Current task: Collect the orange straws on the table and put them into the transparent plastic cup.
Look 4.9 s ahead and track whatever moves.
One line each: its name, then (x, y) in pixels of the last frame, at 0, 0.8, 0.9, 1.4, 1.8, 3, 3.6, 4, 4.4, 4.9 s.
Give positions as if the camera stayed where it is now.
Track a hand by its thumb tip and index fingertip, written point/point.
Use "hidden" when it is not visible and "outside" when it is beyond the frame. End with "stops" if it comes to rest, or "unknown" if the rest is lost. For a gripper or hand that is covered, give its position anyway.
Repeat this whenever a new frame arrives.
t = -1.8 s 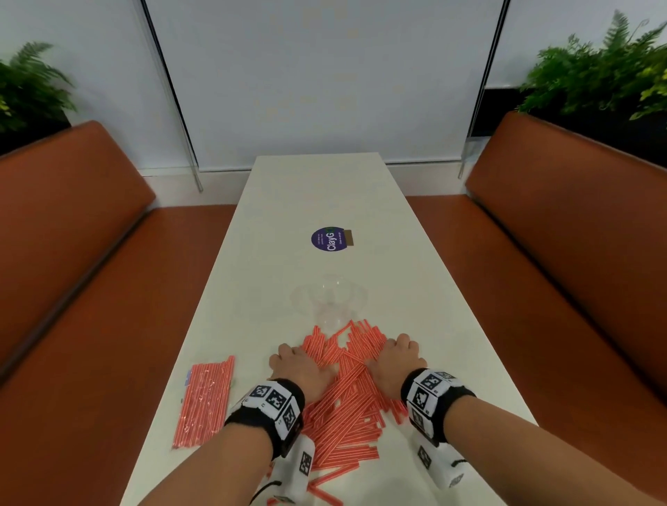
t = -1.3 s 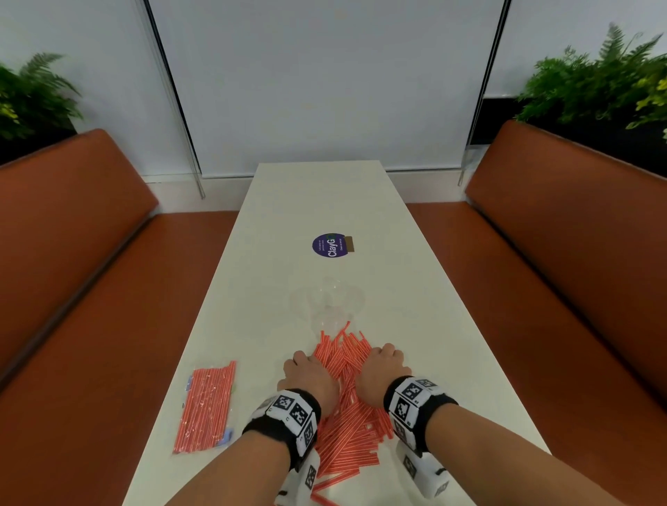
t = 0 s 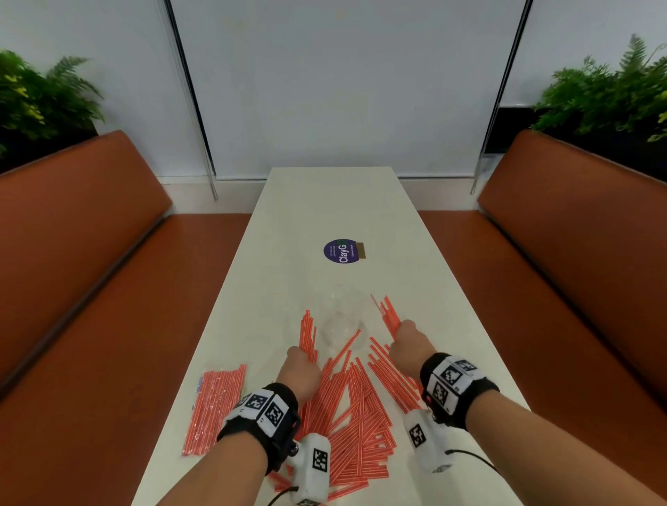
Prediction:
bunch of orange straws: (396, 329) (350, 274) (344, 293) (343, 297) (347, 295) hidden hidden hidden hidden hidden
bunch of orange straws: (307, 349) (300, 345) (301, 345) (301, 335) (316, 239) (348, 286) (339, 288) hidden hidden hidden
left hand: (309, 370)/(310, 362) (307, 350)/(304, 343) (306, 351)/(305, 343) (308, 336)/(307, 328) (323, 240)/(317, 224) (356, 264)/(345, 241) (348, 288)/(340, 277) (346, 288)/(350, 288) (338, 320)/(330, 282) (315, 333)/(308, 311)
right hand: (397, 341)/(397, 336) (345, 271)/(348, 259) (344, 273)/(347, 257) (347, 275)/(344, 262) (345, 315)/(366, 268) (334, 323)/(346, 269) (333, 319)/(342, 252) (326, 327)/(321, 271) (340, 330)/(338, 263) (392, 345)/(397, 314)

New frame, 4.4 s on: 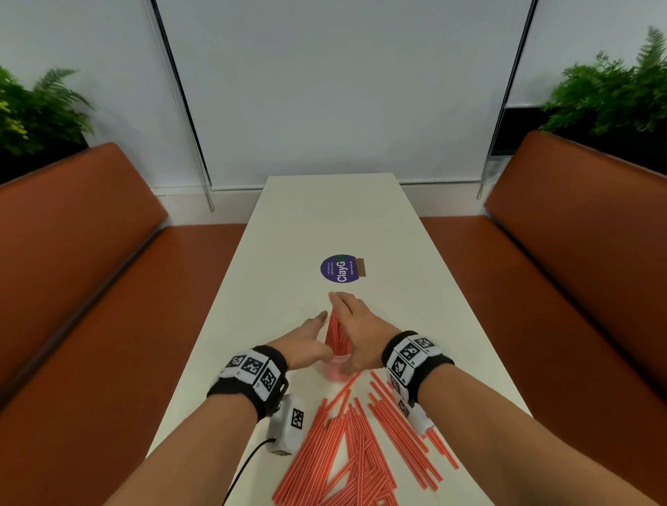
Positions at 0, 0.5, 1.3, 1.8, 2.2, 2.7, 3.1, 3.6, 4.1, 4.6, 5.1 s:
bunch of orange straws: hidden hidden hidden hidden hidden hidden hidden (375, 402) (387, 399) (378, 282) (335, 330)
bunch of orange straws: hidden hidden hidden hidden hidden hidden hidden (332, 419) (308, 418) (292, 380) (288, 353)
left hand: (332, 359)/(324, 311) (307, 373)/(300, 344) outside/(309, 454) outside/(323, 452) (315, 474)/(319, 438) (317, 464)/(320, 435) (334, 451)/(322, 427) (319, 446)/(324, 437) (312, 434)/(309, 419) (298, 382)/(299, 371) (296, 350)/(297, 345)
right hand: (335, 370)/(332, 291) (395, 386)/(400, 347) (401, 455)/(397, 443) (377, 448)/(394, 434) (389, 440)/(394, 429) (374, 448)/(399, 426) (352, 457)/(365, 437) (391, 436)/(395, 419) (406, 434)/(410, 417) (368, 277)/(365, 284) (341, 290)/(343, 279)

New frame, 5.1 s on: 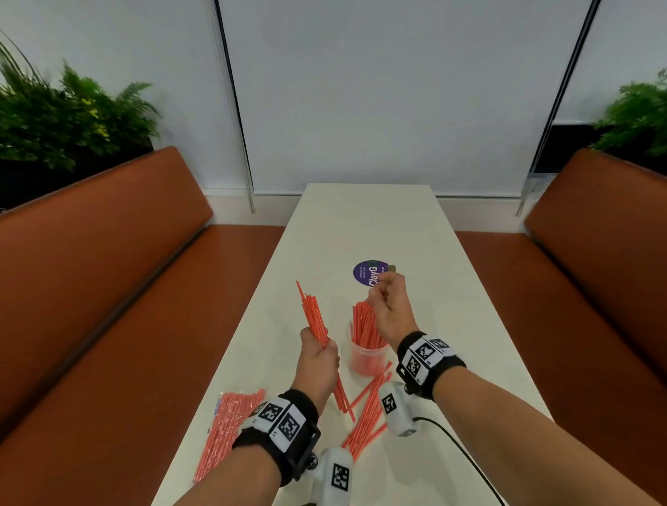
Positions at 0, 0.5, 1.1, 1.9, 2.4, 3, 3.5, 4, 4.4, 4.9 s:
bunch of orange straws: (323, 342) (333, 266) (369, 304) hidden hidden hidden hidden hidden hidden hidden
small bunch of orange straws: (367, 417) (367, 417) (367, 417) (367, 417) (367, 417) (367, 417) (366, 421) (369, 435) (363, 442) (362, 450)
left hand: (331, 340)/(332, 335) (345, 269)/(340, 256) (380, 312)/(375, 294) (385, 299)/(388, 281) (377, 295)/(379, 279) (382, 308)/(323, 278) (348, 493)/(333, 406) (341, 483)/(335, 419) (338, 453)/(339, 417) (344, 478)/(340, 433)
right hand: (375, 289)/(378, 279) (389, 311)/(389, 280) (356, 350)/(373, 299) (353, 360)/(369, 299) (361, 356)/(366, 295) (374, 359)/(397, 282) (403, 405)/(389, 371) (399, 434)/(366, 388) (388, 433)/(369, 412) (380, 427)/(374, 420)

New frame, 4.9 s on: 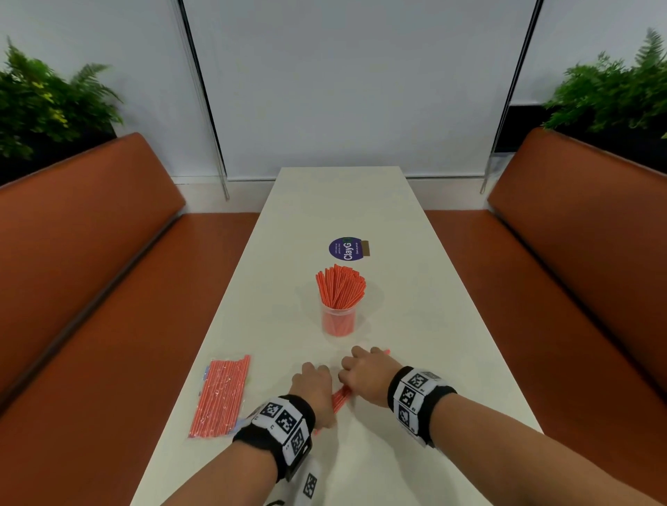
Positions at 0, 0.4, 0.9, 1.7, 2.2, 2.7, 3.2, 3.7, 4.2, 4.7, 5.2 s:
small bunch of orange straws: (341, 395) (339, 393) (336, 388) (343, 361) (350, 395) (341, 373) (343, 372) (337, 321) (361, 228) (342, 259) hidden
left hand: (327, 420)/(321, 385) (315, 396)/(320, 393) (313, 386)/(318, 378) (352, 407)/(328, 358) (348, 418)/(342, 365) (338, 402)/(324, 352) (331, 385)/(333, 365) (322, 336)/(318, 305) (370, 313)/(317, 269) (359, 294)/(339, 276) (357, 301)/(351, 278)
right hand: (356, 374)/(351, 370) (358, 387)/(361, 380) (376, 428)/(373, 407) (378, 371)/(361, 357) (391, 424)/(384, 408) (374, 386)/(370, 371) (368, 381)/(368, 374) (367, 338)/(355, 328) (353, 241)/(349, 244) (349, 247)/(348, 239) (329, 276)/(326, 260)

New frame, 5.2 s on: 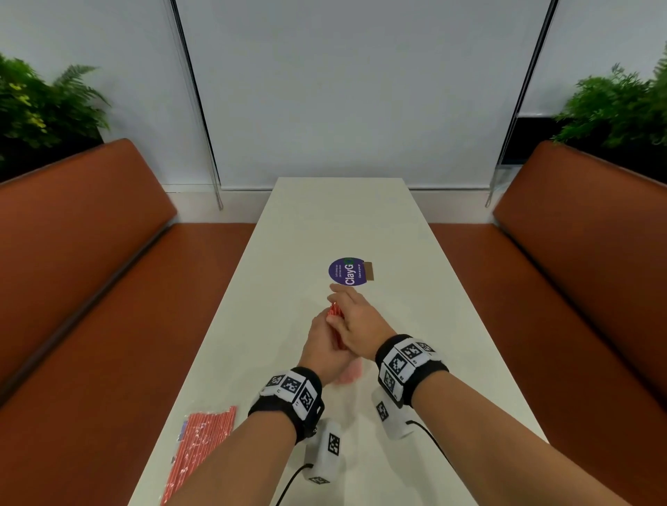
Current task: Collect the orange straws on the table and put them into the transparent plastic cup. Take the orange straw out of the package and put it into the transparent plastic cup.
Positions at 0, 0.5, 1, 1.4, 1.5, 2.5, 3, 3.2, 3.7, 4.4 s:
clear plastic straw package: (199, 447) (199, 447) (199, 447) (219, 457) (224, 460) (269, 401) (314, 369) (325, 373) (347, 379) (356, 418)
bundle of orange straws: (199, 447) (199, 447) (199, 447) (220, 456) (225, 459) (274, 387) (319, 351) (331, 354) (347, 329) (350, 345)
left hand: (364, 345)/(356, 317) (370, 364)/(342, 321) (359, 383)/(306, 316) (253, 409)/(221, 372) (228, 418)/(196, 406) (270, 437)/(278, 419) (333, 353)/(315, 346) (330, 341)/(323, 334) (369, 367)/(362, 341) (370, 395)/(373, 360)
right hand: (330, 314)/(327, 294) (344, 318)/(333, 299) (311, 320)/(320, 295) (258, 388)/(253, 370) (242, 420)/(247, 405) (259, 485)/(242, 452) (303, 428)/(291, 408) (324, 436)/(311, 407) (334, 424)/(329, 364) (355, 342)/(347, 346)

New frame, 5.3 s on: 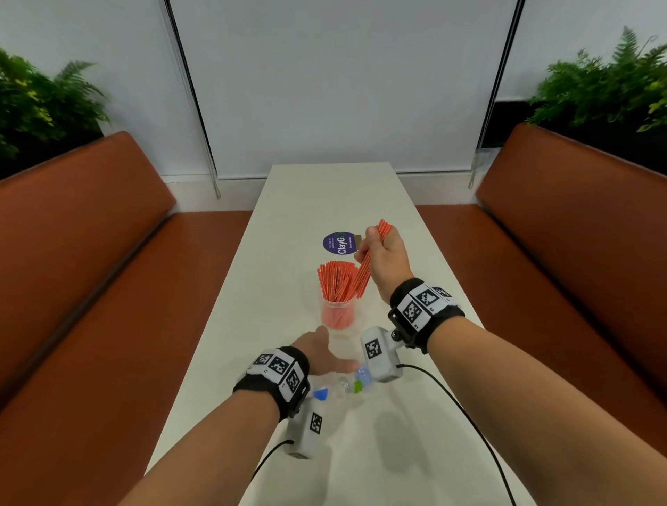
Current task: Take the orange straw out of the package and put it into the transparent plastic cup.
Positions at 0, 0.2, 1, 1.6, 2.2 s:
bundle of orange straws: (370, 259) (359, 256) (335, 274) hidden hidden
left hand: (357, 365)/(324, 334) (351, 325)/(310, 296) (360, 302)/(346, 281) (360, 296)/(339, 280) (359, 305)/(336, 279)
right hand: (373, 227)/(368, 235) (363, 224)/(361, 224) (333, 254)/(335, 248) (331, 274)/(323, 256) (339, 276)/(327, 267)

